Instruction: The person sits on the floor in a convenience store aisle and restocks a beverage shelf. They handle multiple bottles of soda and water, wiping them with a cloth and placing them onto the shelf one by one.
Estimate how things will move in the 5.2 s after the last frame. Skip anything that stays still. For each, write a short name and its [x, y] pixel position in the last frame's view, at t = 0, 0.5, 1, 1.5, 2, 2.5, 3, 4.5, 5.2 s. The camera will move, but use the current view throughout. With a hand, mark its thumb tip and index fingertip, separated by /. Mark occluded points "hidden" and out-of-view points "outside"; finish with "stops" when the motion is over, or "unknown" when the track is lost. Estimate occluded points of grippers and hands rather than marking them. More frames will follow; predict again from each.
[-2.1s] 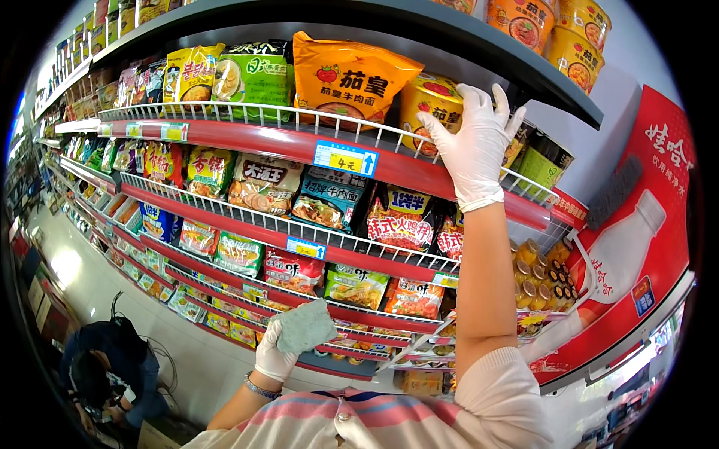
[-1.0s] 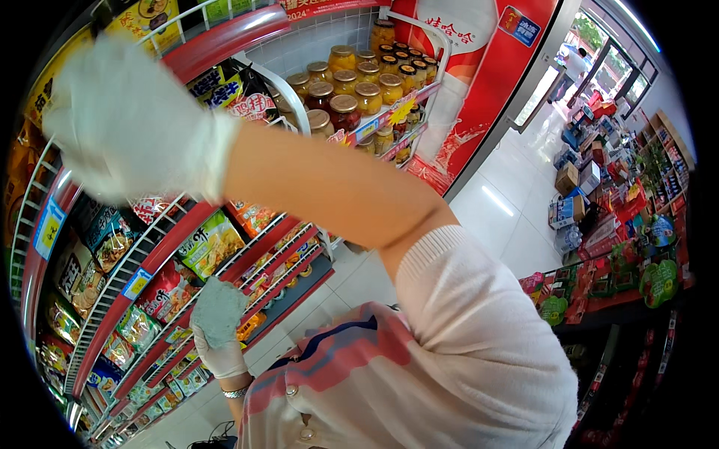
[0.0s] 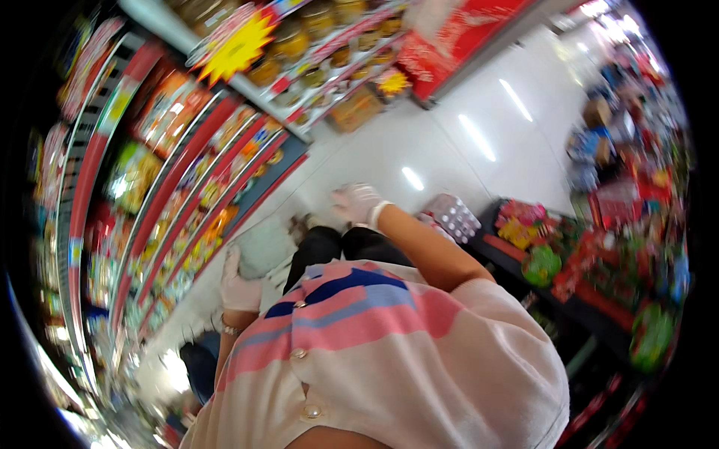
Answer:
gray-green cleaning cloth: [264, 247] [262, 301] [248, 302] [238, 305] [212, 302] [234, 307] [245, 317] [273, 210] [361, 253]
left hand: [254, 265]/[236, 244] [250, 313]/[249, 304] [239, 318]/[240, 307] [231, 319]/[228, 306] [209, 314]/[196, 299] [223, 313]/[224, 298] [238, 324]/[234, 308] [258, 186]/[273, 188] [369, 232]/[378, 237]
right hand: [336, 210]/[337, 199] [366, 191]/[366, 180] [363, 191]/[365, 181] [351, 210]/[355, 200] [322, 270]/[327, 262] [345, 266]/[350, 262] [350, 262]/[353, 260] [342, 270]/[346, 269] [359, 292]/[358, 290]

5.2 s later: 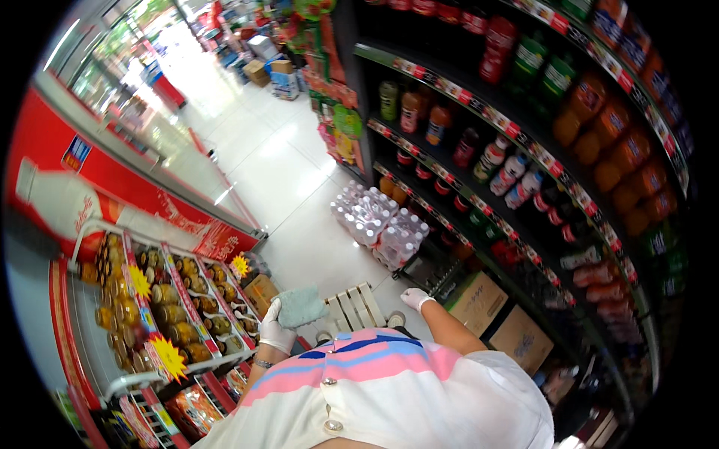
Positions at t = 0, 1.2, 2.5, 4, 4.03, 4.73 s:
gray-green cleaning cloth: [300, 306] [272, 252] [300, 218] [334, 192] [334, 192] [320, 192]
small folding stool with cream straps: [354, 310] [354, 310] [335, 283] [356, 269] [356, 269] [355, 257]
left hand: [276, 301]/[287, 293] [255, 238]/[268, 239] [300, 204]/[302, 208] [324, 187]/[327, 186] [324, 187]/[327, 187] [312, 188]/[315, 188]
right hand: [399, 297]/[403, 297] [400, 344]/[403, 349] [360, 283]/[362, 287] [345, 245]/[349, 248] [345, 246]/[349, 249] [358, 252]/[362, 254]

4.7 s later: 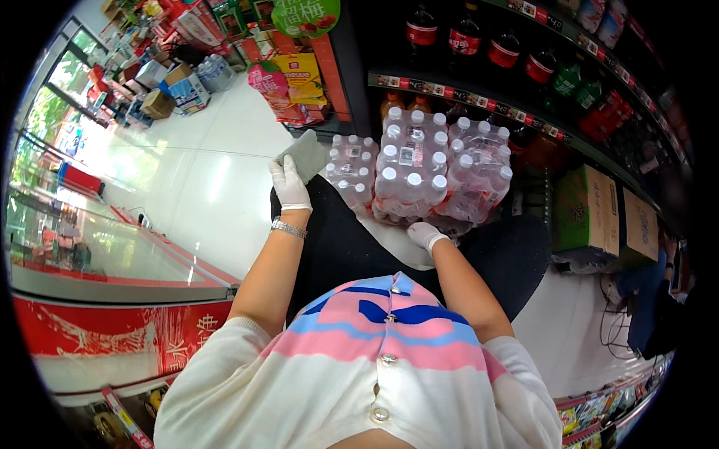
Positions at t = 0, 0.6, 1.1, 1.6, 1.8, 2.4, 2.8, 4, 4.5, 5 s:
gray-green cleaning cloth: [303, 155] [290, 175] [285, 186] [354, 167] [367, 145] [372, 141] [369, 114] [353, 103] [368, 108] [388, 119]
small folding stool with cream straps: [399, 244] [392, 249] [391, 249] [415, 275] stops
cola bottle with black cap: [421, 34] [421, 34] [421, 34] [421, 34] [421, 34] [421, 34] [421, 34] [422, 52] [392, 127] [407, 147]
left hand: [286, 155]/[290, 154] [265, 181]/[267, 176] [268, 189]/[271, 183] [351, 157]/[353, 154] [356, 128]/[358, 129] [354, 127]/[357, 128] [350, 105]/[354, 106] [334, 97]/[340, 96] [365, 105]/[371, 102] [381, 112]/[392, 109]
right hand: [405, 231]/[408, 232] [393, 228]/[395, 229] [384, 227]/[385, 230] [429, 201]/[433, 218] [439, 189]/[447, 193] [434, 187]/[443, 188] [455, 173]/[468, 164] [415, 62]/[421, 60] [388, 146]/[402, 131] [437, 158]/[400, 162]

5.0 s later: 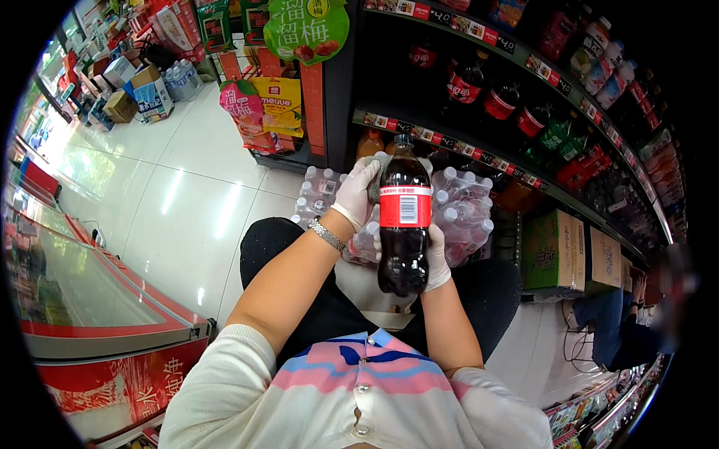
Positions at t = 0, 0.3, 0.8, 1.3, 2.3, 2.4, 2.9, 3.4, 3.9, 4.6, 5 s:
gray-green cleaning cloth: [380, 171] [404, 160] [438, 190] [394, 223] [311, 178] [307, 177] [287, 163] [290, 161] stops
cola bottle with black cap: [404, 210] [410, 210] [447, 206] [465, 202] [341, 180] [337, 179] [332, 172] [331, 170] [332, 169] [332, 170] [342, 168]
left hand: [373, 162]/[386, 159] [402, 191]/[408, 182] [426, 226]/[433, 218] [394, 203]/[407, 204] [312, 174]/[313, 173] [304, 174]/[306, 174] [272, 156]/[275, 154] [275, 153]/[278, 151] [270, 154]/[277, 148] [265, 150]/[271, 143] [271, 149]/[281, 143]
right hand: [432, 222]/[388, 218] [413, 223]/[400, 211] [449, 212]/[439, 195] [434, 221]/[479, 198] [364, 178]/[376, 143] [364, 162]/[367, 141] [330, 152]/[336, 146] [328, 150]/[335, 142] [325, 145]/[336, 141] [331, 149]/[346, 144] [338, 152]/[353, 147]

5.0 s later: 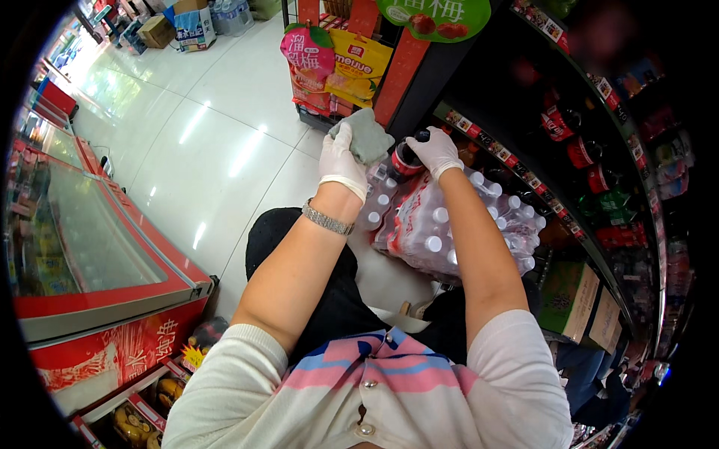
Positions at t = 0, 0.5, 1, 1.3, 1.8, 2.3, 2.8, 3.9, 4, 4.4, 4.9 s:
gray-green cleaning cloth: [364, 135] [368, 139] [376, 137] [384, 139] [391, 140] [400, 136] [422, 144] [431, 139] [429, 138] stops
cola bottle with black cap: [408, 158] [407, 158] [489, 115] [503, 82] [492, 75] stops
dark green plastic crate: [542, 287] [542, 287] [542, 287] [542, 287] [542, 287] [542, 287] [542, 287] [525, 272] [527, 271] [527, 277] [522, 276]
left hand: [345, 122]/[356, 116] [351, 126]/[352, 119] [359, 124]/[360, 121] [369, 125]/[371, 124] [375, 124]/[379, 122] [383, 117]/[404, 115] [406, 124]/[418, 119] [421, 119]/[426, 118] [418, 119]/[424, 117] [415, 120]/[423, 119] [410, 118]/[424, 117]
right hand: [409, 140]/[423, 138] [407, 139]/[417, 134] [520, 105]/[523, 97] [519, 56]/[524, 54] [500, 33]/[516, 38] [516, 110]/[529, 91] [550, 252]/[547, 253] [524, 276]/[533, 277] [526, 274]/[538, 275] [530, 282]/[538, 289] [529, 285]/[543, 283]

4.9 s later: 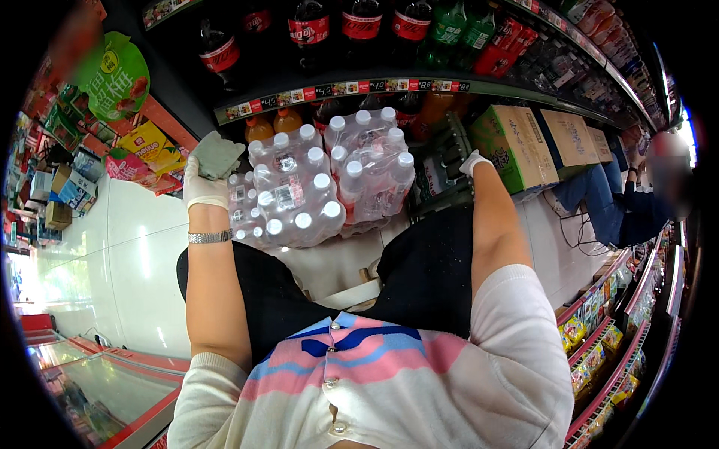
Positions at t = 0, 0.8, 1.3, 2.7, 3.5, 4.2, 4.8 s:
gray-green cleaning cloth: [217, 155] [219, 161] [226, 163] [246, 121] [224, 122] [268, 145] [245, 128]
cola bottle with yellow cap: [308, 29] [308, 29] [308, 29] [277, 146] [255, 158] [288, 126] [273, 134]
dark green plastic crate: [442, 168] [442, 159] [444, 137] stops
left hand: [191, 155]/[204, 141] [194, 161]/[208, 147] [204, 161]/[210, 154] [271, 146]/[259, 140] [227, 143]/[230, 133] [271, 145]/[277, 139] [246, 133]/[251, 129]
right hand: [460, 169]/[475, 156] [458, 167]/[478, 143] [357, 93]/[369, 65] [290, 181]/[296, 159] [300, 190]/[286, 181] [305, 168]/[307, 144] [275, 170]/[288, 132]

